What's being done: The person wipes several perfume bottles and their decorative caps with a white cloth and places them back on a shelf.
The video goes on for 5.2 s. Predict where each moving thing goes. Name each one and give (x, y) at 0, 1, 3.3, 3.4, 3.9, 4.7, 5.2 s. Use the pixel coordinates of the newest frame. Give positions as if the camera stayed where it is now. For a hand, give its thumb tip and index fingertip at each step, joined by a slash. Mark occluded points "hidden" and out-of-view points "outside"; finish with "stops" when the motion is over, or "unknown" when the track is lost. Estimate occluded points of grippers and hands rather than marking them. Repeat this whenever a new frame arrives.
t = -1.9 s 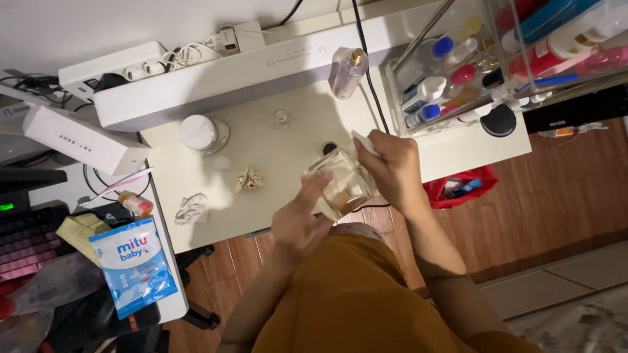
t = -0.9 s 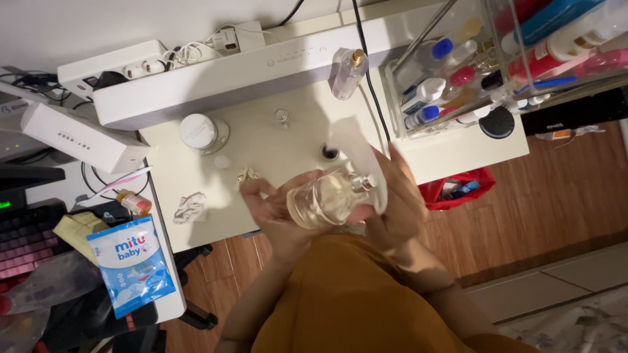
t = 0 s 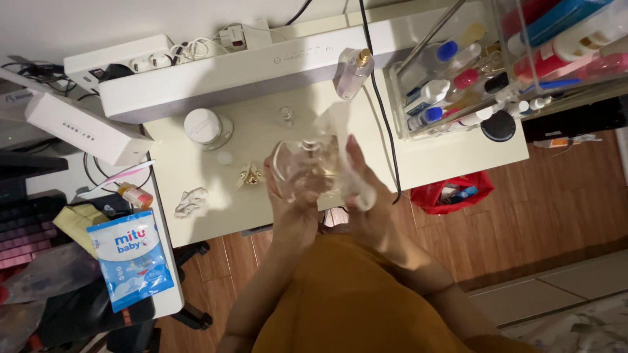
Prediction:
square clear glass perfume bottle: (307, 170) (238, 209) hidden hidden hidden hidden hidden
gold decorative cap: (250, 176) (261, 157) hidden hidden hidden hidden hidden
white wiping cloth: (349, 165) hidden (303, 172) stops
left hand: (313, 193)/(282, 152) (232, 221)/(222, 203) (305, 158)/(300, 135) (300, 158)/(296, 137) (300, 155)/(298, 140) (256, 170)/(263, 161) (259, 189)/(255, 180)
right hand: (359, 193)/(351, 160) (260, 168)/(256, 152) outside outside outside (402, 94)/(402, 83) (298, 186)/(279, 170)

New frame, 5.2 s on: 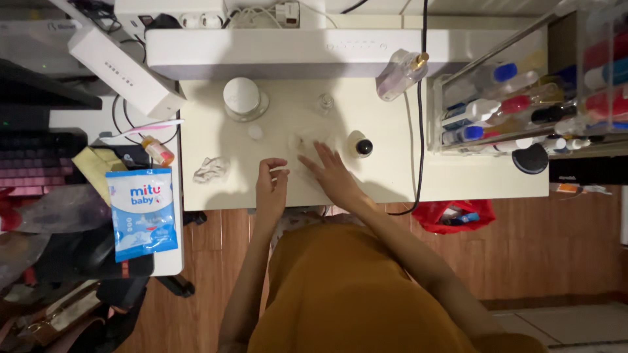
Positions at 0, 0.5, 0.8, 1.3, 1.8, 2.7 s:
white wiping cloth: (310, 155) (390, 159) (356, 143) (366, 169) (360, 170) (355, 180)
small perfume bottle with black cap: (361, 146) (361, 146) (367, 144) (353, 175) (347, 166) (343, 176)
left hand: (283, 173)/(281, 163) (287, 175)/(288, 165) (321, 178)/(324, 169) (369, 187)/(360, 165) (340, 170)/(355, 161) (350, 173)/(351, 150)
right hand: (321, 178)/(305, 158) (399, 149)/(387, 152) (358, 149)/(364, 138) (387, 156)/(381, 169) (385, 165)/(375, 160) (365, 169)/(348, 158)

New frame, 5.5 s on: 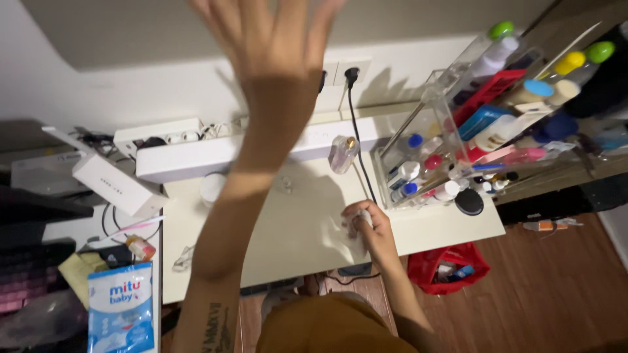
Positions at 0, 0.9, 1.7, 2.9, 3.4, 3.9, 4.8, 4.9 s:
white wiping cloth: (359, 222) (283, 185) (367, 195) (389, 195) (348, 198) (356, 204) (389, 219) (348, 211)
cylindrical clear Replica perfume bottle: (286, 184) (283, 182) (313, 208) (345, 202) (354, 227) (356, 229) (347, 231) (356, 233)
left hand: (332, 7)/outside (262, 242)/(256, 231) (321, 231)/(304, 204) (351, 221)/(336, 207) (336, 238)/(352, 225) (341, 244)/(348, 231) (330, 243)/(358, 235) (333, 234)/(364, 243)
right hand: (358, 222)/(350, 213) (280, 189)/(284, 175) (390, 198)/(351, 155) (360, 206)/(371, 188) (367, 253)/(360, 202) (367, 249)/(363, 204) (356, 244)/(376, 206) (364, 247)/(358, 208)

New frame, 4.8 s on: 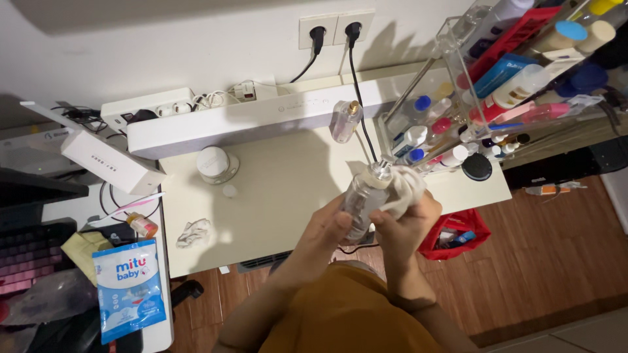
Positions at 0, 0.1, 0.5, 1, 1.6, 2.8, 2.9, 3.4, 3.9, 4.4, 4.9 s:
white wiping cloth: (404, 188) (359, 181) (371, 177) (398, 166) (402, 161) (392, 156) (405, 147) (404, 169) (399, 173) (395, 170) (394, 167)
cylindrical clear Replica perfume bottle: (363, 202) (373, 204) (375, 201) (336, 171) (350, 185) (360, 194) (367, 197) (359, 198) (360, 204) (354, 205) (363, 206)
left hand: (342, 215)/(369, 206) (344, 206)/(375, 214) (339, 200)/(380, 211) (333, 194)/(330, 168) (342, 206)/(344, 177) (357, 218)/(350, 193) (355, 217)/(358, 199) (367, 219)/(351, 189) (368, 226)/(351, 196) (361, 226)/(345, 197) (347, 215)/(350, 214)
right hand: (370, 216)/(389, 175) (378, 218)/(369, 177) (385, 212)/(367, 179) (401, 179)/(388, 159) (431, 163)/(405, 140) (407, 164)/(389, 149) (439, 158)/(403, 138) (403, 182)/(391, 168) (397, 195)/(378, 174) (400, 194)/(372, 175) (414, 178)/(378, 166)

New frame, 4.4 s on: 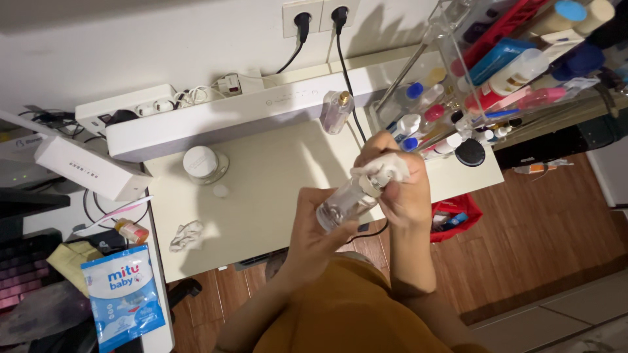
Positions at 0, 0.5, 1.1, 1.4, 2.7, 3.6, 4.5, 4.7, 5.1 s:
white wiping cloth: (389, 167) (387, 163) (383, 171) (361, 165) (288, 169) (280, 153) (276, 141) (277, 143) (271, 142)
cylindrical clear Replica perfume bottle: (348, 203) (357, 205) (340, 202) (350, 193) (266, 211) (248, 199) outside outside outside
left hand: (356, 224)/(338, 194) (341, 215)/(345, 212) (348, 221)/(329, 202) (352, 213)/(325, 190) (244, 195)/(289, 201) (212, 198)/(257, 193) outside outside outside
right hand: (395, 191)/(365, 172) (408, 174)/(370, 162) (377, 167)/(374, 160) (397, 178)/(358, 162) (277, 184)/(265, 179) (260, 162)/(256, 155) (285, 124)/(268, 129) (286, 125)/(269, 129) (279, 124)/(262, 133)

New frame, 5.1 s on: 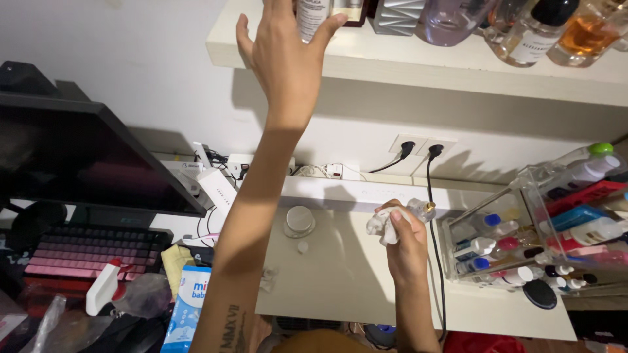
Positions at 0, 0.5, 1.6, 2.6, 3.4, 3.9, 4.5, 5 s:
white wiping cloth: (385, 225) (383, 223) (373, 226) (346, 273) (342, 255) (367, 246) (405, 263) (366, 290)
round glass bottle with wide white cap: (299, 222) (299, 222) (299, 222) (299, 222) (326, 231) (359, 268) (401, 287) (357, 309)
right hand: (396, 214)/(379, 216) (392, 211)/(377, 216) (383, 215)/(369, 217) (355, 266)/(346, 261) (358, 259)/(353, 247) (369, 256)/(367, 232) (412, 256)/(394, 244) (367, 314)/(363, 282)

